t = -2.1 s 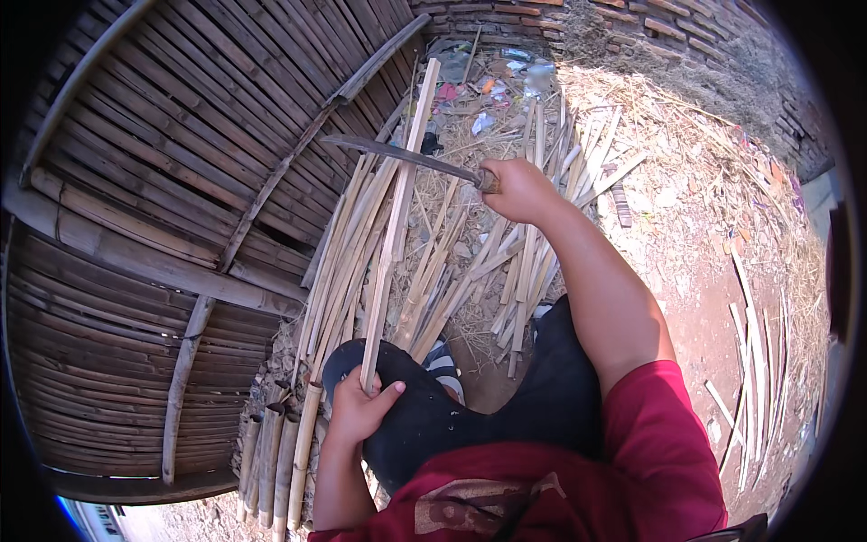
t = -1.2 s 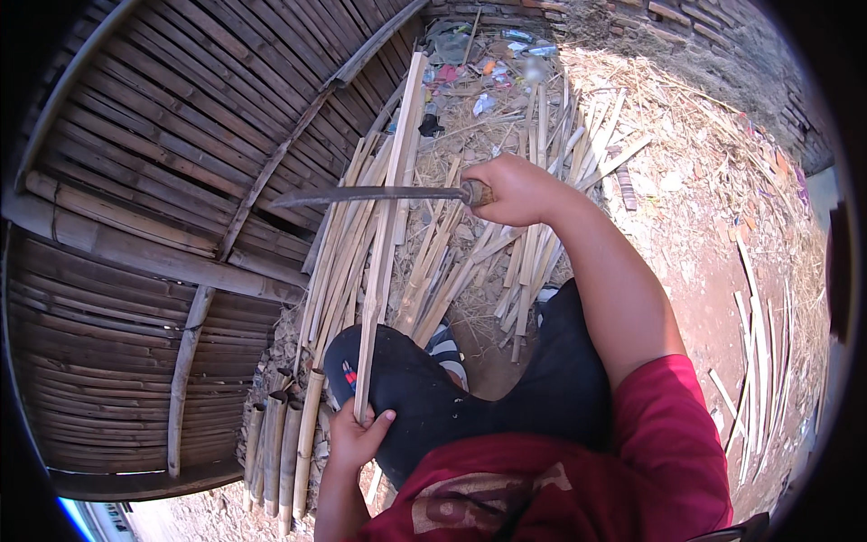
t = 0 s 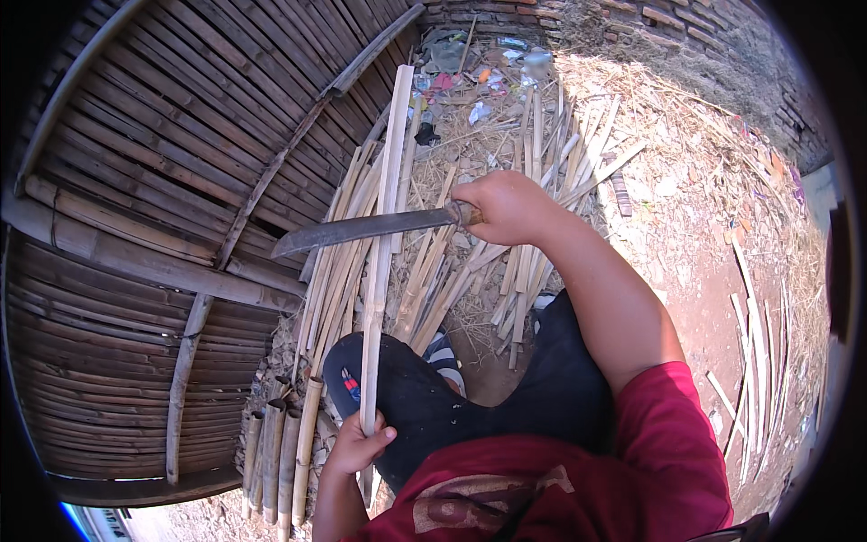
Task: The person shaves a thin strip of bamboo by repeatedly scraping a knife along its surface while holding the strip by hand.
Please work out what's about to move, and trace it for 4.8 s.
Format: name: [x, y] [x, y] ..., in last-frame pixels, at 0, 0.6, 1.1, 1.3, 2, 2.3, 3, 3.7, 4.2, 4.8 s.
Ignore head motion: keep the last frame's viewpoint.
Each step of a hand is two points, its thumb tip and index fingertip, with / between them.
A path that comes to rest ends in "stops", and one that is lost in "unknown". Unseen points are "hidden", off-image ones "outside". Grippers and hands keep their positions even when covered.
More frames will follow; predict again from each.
long machete knife: [379, 225] [372, 281] [384, 264] [425, 147] [407, 186] [460, 107] [463, 117] [400, 192] [389, 226] [380, 274]
thin pale bamboo strip: [381, 251] [386, 249] [405, 251] [398, 254] [403, 252] [408, 256] [428, 246] [404, 251] [401, 238] [400, 247]
left hand: [396, 432]/[375, 432] [398, 434]/[375, 434] [408, 431]/[383, 433] [407, 427]/[382, 430] [409, 424]/[387, 427] [406, 424]/[385, 428] [406, 425]/[387, 430] [363, 403]/[382, 409] [378, 408]/[381, 408] [402, 409]/[383, 406]
right hand: [469, 225]/[465, 211] [455, 238]/[452, 225] [470, 223]/[470, 212] [498, 182]/[498, 171] [492, 205]/[487, 188] [513, 171]/[511, 156] [516, 176]/[522, 153] [482, 204]/[490, 183] [472, 223]/[480, 204] [457, 245]/[464, 228]

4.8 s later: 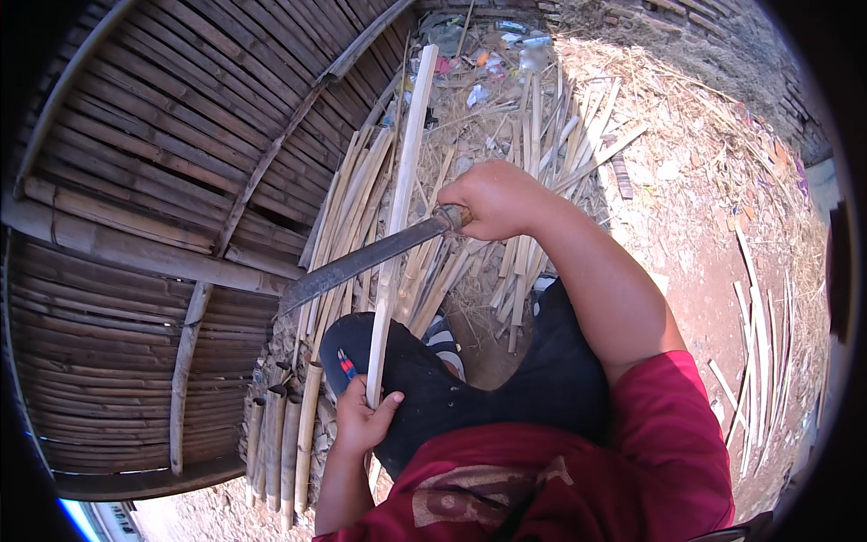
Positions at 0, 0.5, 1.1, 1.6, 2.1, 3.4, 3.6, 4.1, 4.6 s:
long machete knife: [375, 253] [384, 224] [430, 127] [434, 105] [436, 98] [391, 266] [419, 159] [421, 174] [432, 144]
thin pale bamboo strip: [397, 226] [405, 229] [408, 232] [401, 229] [394, 227] [412, 287] [402, 287] stops
left hand: [398, 392]/[380, 388] [395, 388]/[382, 386] [396, 387]/[383, 385] [392, 389]/[382, 388] [390, 390]/[382, 388] [390, 437]/[381, 435] [389, 435]/[382, 428] [396, 434]/[383, 429] [379, 426]/[378, 432]
right hand: [454, 223]/[461, 207] [470, 217]/[468, 197] [496, 170]/[503, 158] [495, 167]/[504, 155] [496, 164]/[503, 151] [474, 235]/[468, 213] [490, 189]/[488, 171] [495, 202]/[497, 187] [495, 190]/[496, 173]

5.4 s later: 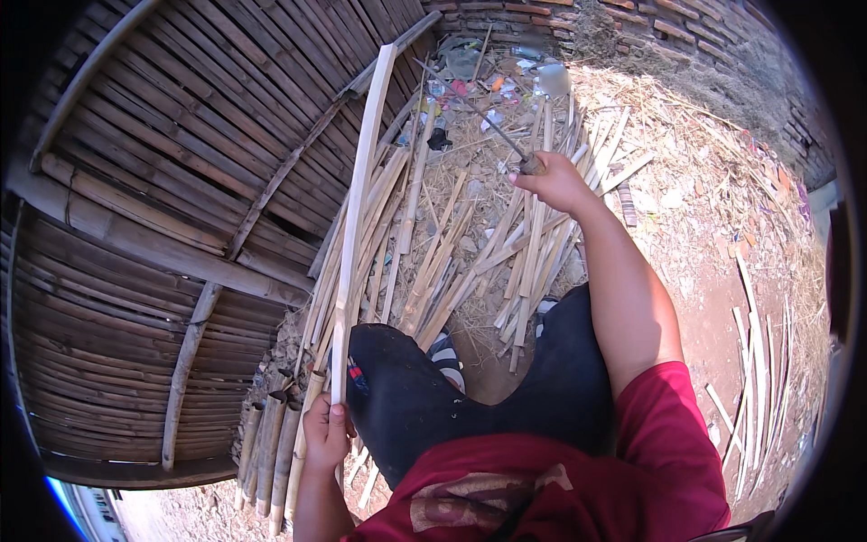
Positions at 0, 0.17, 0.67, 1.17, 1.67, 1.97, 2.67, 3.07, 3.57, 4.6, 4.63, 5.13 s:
long machete knife: [482, 115] [476, 98] [446, 104] [404, 150] [429, 123] [434, 130] [446, 131] [388, 257] [399, 263] [392, 256] [394, 244] [411, 222]
thin pale bamboo strip: [352, 228] [226, 221] [248, 144] [308, 159] [353, 190] [375, 199] [356, 248] [399, 248] [415, 273] [393, 281] [393, 281] [403, 288]
left hand: [337, 404]/[344, 406] [259, 343]/[274, 341] [325, 176]/[342, 177] [380, 199]/[399, 199] [388, 205]/[396, 215] [300, 228]/[273, 219] [275, 277]/[266, 264] [345, 383]/[332, 394] [361, 413]/[358, 430] [361, 423]/[359, 441] stops
right hand: [514, 179]/[527, 170] [502, 179]/[514, 176] [471, 196]/[481, 194] [448, 242]/[448, 228] [459, 232]/[472, 222] [470, 233]/[485, 220] [510, 175]/[508, 150] [473, 249]/[477, 229] [477, 264]/[473, 244] [465, 279]/[465, 260] [466, 274]/[467, 255] [476, 254]/[475, 236]

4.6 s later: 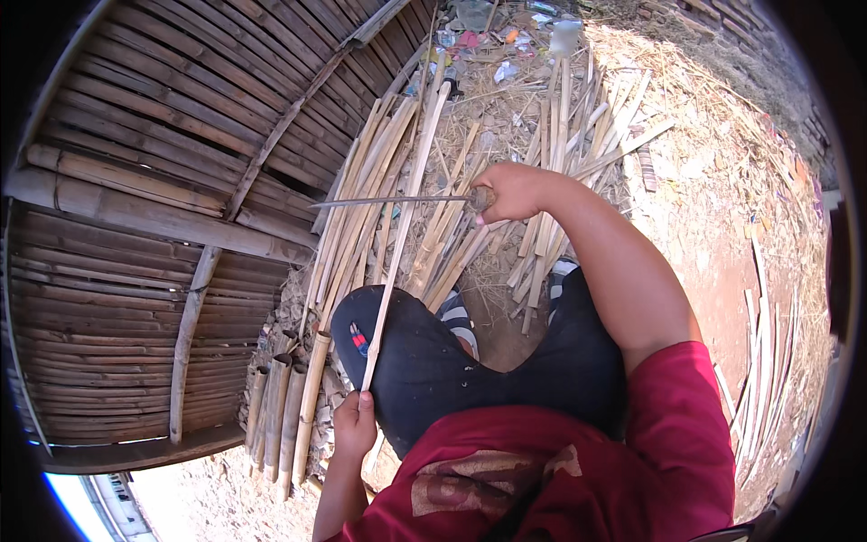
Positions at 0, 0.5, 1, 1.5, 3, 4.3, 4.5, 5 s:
long machete knife: [402, 199] [420, 175] [399, 245] [390, 242] [405, 257] [389, 290] [395, 233] [427, 123]
thin pale bamboo strip: [401, 238] [411, 246] [398, 242] [401, 246] [401, 246] [393, 237] [392, 233] [399, 203]
left hand: [368, 392]/[367, 411] [372, 390]/[364, 407] [372, 387]/[365, 406] [371, 389]/[363, 407] [382, 395]/[369, 410] [375, 390]/[368, 400] [372, 386]/[367, 397] [377, 368]/[373, 376]
right hand: [481, 231]/[481, 211] [491, 210]/[489, 190] [483, 250]/[476, 227] [475, 250]/[466, 233] [480, 242]/[477, 219] [464, 254]/[461, 239] [479, 224]/[474, 212] [503, 166]/[500, 150]

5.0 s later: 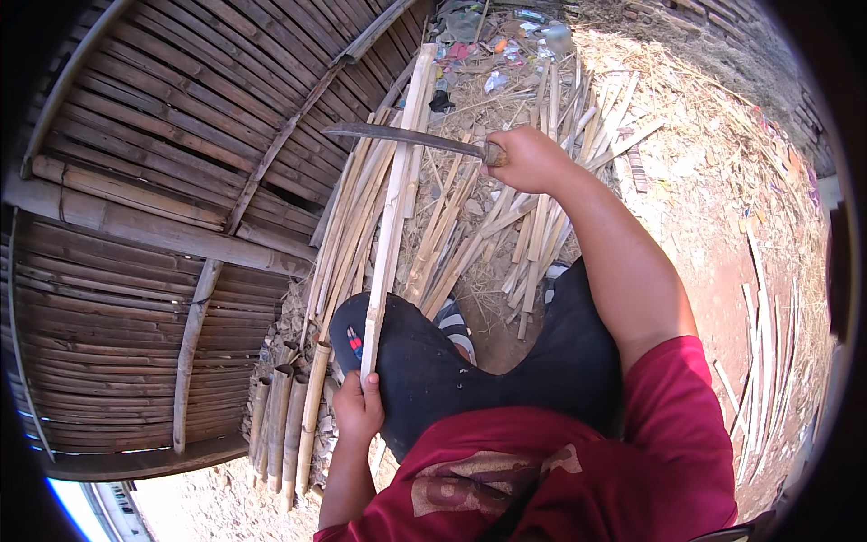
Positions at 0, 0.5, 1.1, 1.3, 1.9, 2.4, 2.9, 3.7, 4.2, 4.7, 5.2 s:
long machete knife: [415, 137] [399, 194] [395, 196] [389, 281] [391, 213] [397, 173] [395, 198] [409, 177] [415, 159] [422, 141] [432, 130]
thin pale bamboo strip: [392, 214] [399, 223] [399, 226] [407, 225] [408, 215] [400, 208] [406, 216] stops
right hand: [489, 175]/[486, 160] [476, 204]/[476, 189] [471, 212]/[472, 195] [465, 235]/[460, 219] [476, 218]/[471, 200] [478, 201]/[475, 189] [484, 203]/[481, 192] [490, 190]/[491, 176] [499, 181]/[496, 165] [500, 173]/[502, 156] [510, 158]/[507, 148]

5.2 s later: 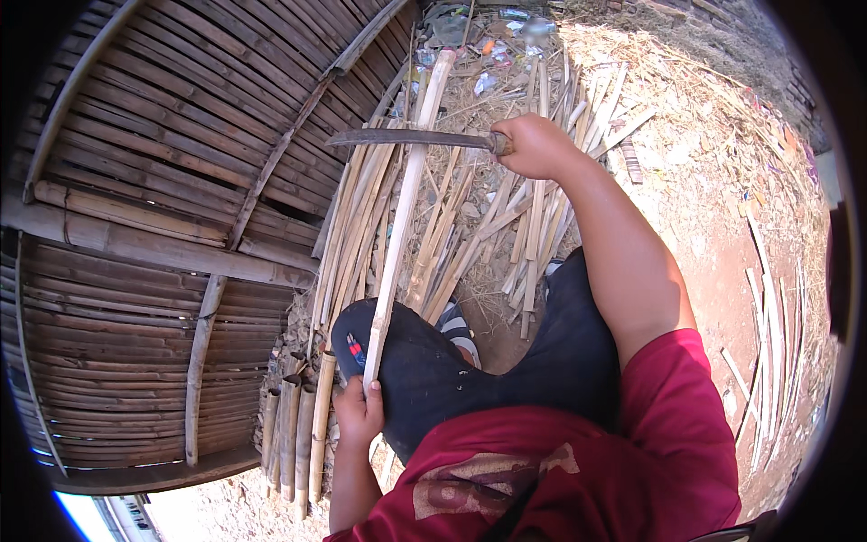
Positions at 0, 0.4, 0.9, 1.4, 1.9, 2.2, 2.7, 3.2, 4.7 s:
long machete knife: [419, 137] [396, 197] [407, 156] [460, 74] [406, 168] [382, 269] [387, 212] [406, 141] [390, 212]
thin pale bamboo strip: [402, 220] [409, 218] [409, 216] [416, 214] [426, 212] [396, 211] [366, 208] [379, 202] [406, 209]
left hand: [374, 383]/[372, 388] [374, 387]/[372, 393] [376, 384]/[373, 390] [376, 383]/[374, 389] [395, 371]/[385, 377] [390, 367]/[383, 376] [380, 361]/[380, 371] [383, 361]/[380, 372] [389, 368]/[382, 375]
right hand: [497, 159]/[494, 149] [482, 177]/[482, 163] [491, 172]/[491, 150] [510, 133]/[515, 114] [487, 182]/[487, 168] [465, 237]/[460, 220] [470, 215]/[469, 196] [479, 180]/[480, 160] [476, 208]/[468, 185]

